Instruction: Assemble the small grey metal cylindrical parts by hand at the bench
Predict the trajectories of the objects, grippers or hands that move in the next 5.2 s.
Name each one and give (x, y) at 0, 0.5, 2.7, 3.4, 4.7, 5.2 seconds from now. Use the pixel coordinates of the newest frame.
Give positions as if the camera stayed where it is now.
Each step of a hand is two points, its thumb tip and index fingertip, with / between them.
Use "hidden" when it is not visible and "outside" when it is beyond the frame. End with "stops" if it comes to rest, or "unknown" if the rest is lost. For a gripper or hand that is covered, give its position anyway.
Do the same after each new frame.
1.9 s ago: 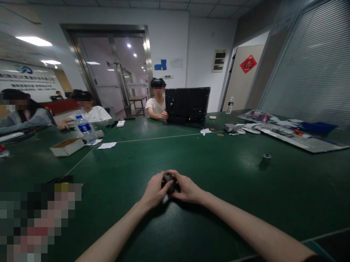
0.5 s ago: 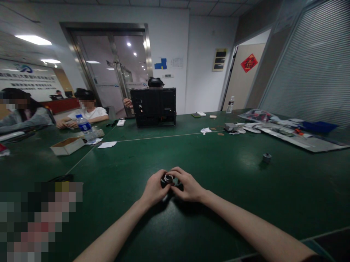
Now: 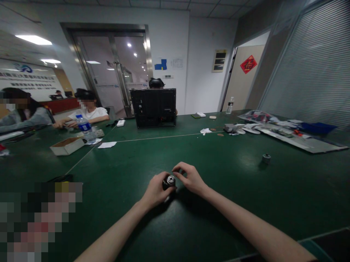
grey metal cylindrical motor: (170, 182) (167, 179) hidden (291, 171) stops
left hand: (174, 188)/(173, 179) (171, 183)/(170, 178) (164, 174)/(169, 175) stops
right hand: (174, 174)/(173, 174) (176, 184)/(174, 183) (275, 161)/(293, 150) (178, 183)/(172, 181) (174, 177)/(174, 177) (175, 180)/(172, 178)

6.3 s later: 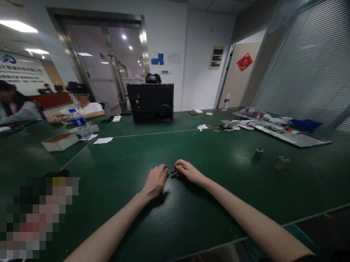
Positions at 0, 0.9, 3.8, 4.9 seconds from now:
grey metal cylindrical motor: (259, 153) (259, 153) (259, 150) (181, 186)
right hand: (175, 166)/(175, 167) (174, 176)/(173, 173) (257, 150)/(260, 151) (187, 191)/(178, 189)

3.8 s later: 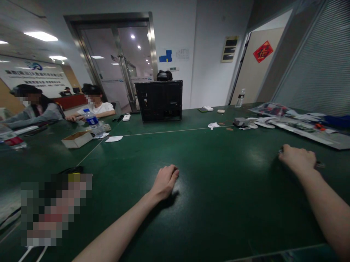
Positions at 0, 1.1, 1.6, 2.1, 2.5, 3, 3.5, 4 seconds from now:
grey metal cylindrical motor: (282, 151) (191, 186) (187, 185) (184, 183) (184, 182) (183, 180) (182, 181) (179, 181)
left hand: (178, 171)/(180, 173) (178, 174)/(181, 175) (180, 185)/(179, 183) (177, 169)/(180, 173) (174, 167)/(179, 170) (179, 172)/(182, 174) (189, 190)/(185, 181) (184, 189)/(184, 180)
right hand: (279, 151)/(283, 153) (197, 194)/(188, 191) unknown

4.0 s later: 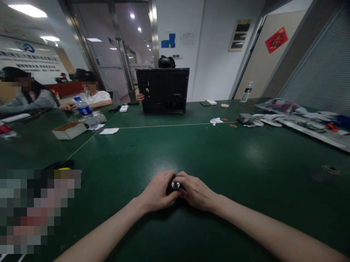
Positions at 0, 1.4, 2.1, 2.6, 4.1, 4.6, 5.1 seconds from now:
grey metal cylindrical motor: (176, 186) (181, 184) (181, 184) (181, 184) (179, 179) stops
right hand: (180, 190)/(173, 183) (184, 179)/(183, 173) (183, 177)/(179, 177) (183, 177)/(179, 178) (183, 190)/(177, 175) stops

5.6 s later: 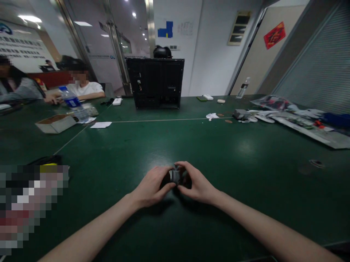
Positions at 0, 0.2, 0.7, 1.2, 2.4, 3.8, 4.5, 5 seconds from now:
grey metal cylindrical motor: (175, 175) (172, 177) (177, 184) (177, 185) (179, 175) (177, 180) stops
left hand: (174, 184)/(176, 171) (173, 179)/(172, 179) (174, 178)/(181, 180) (175, 181)/(179, 181) (172, 168)/(178, 189) (177, 183)/(176, 178) (177, 186)/(176, 179) (178, 186)/(175, 175)
right hand: (181, 187)/(175, 165) (177, 191)/(170, 172) (179, 195)/(172, 173) (179, 194)/(172, 173) (178, 179)/(172, 175) (185, 181)/(171, 175) (182, 178)/(179, 176) (184, 184)/(181, 178)

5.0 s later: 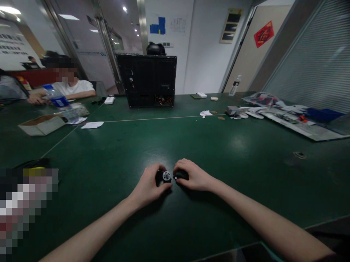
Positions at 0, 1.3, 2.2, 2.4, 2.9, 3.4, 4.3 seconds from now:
grey metal cylindrical motor: (166, 177) (266, 146) (263, 147) stops
tiny metal gear: (176, 178) (175, 179) (167, 173) (170, 170) stops
left hand: (171, 184)/(168, 173) (160, 167)/(164, 168) stops
right hand: (178, 181)/(174, 176) (259, 145)/(262, 144) (166, 173)/(167, 178) (171, 164)/(170, 171) (169, 167)/(169, 169) (170, 166)/(168, 168) (174, 161)/(172, 163)

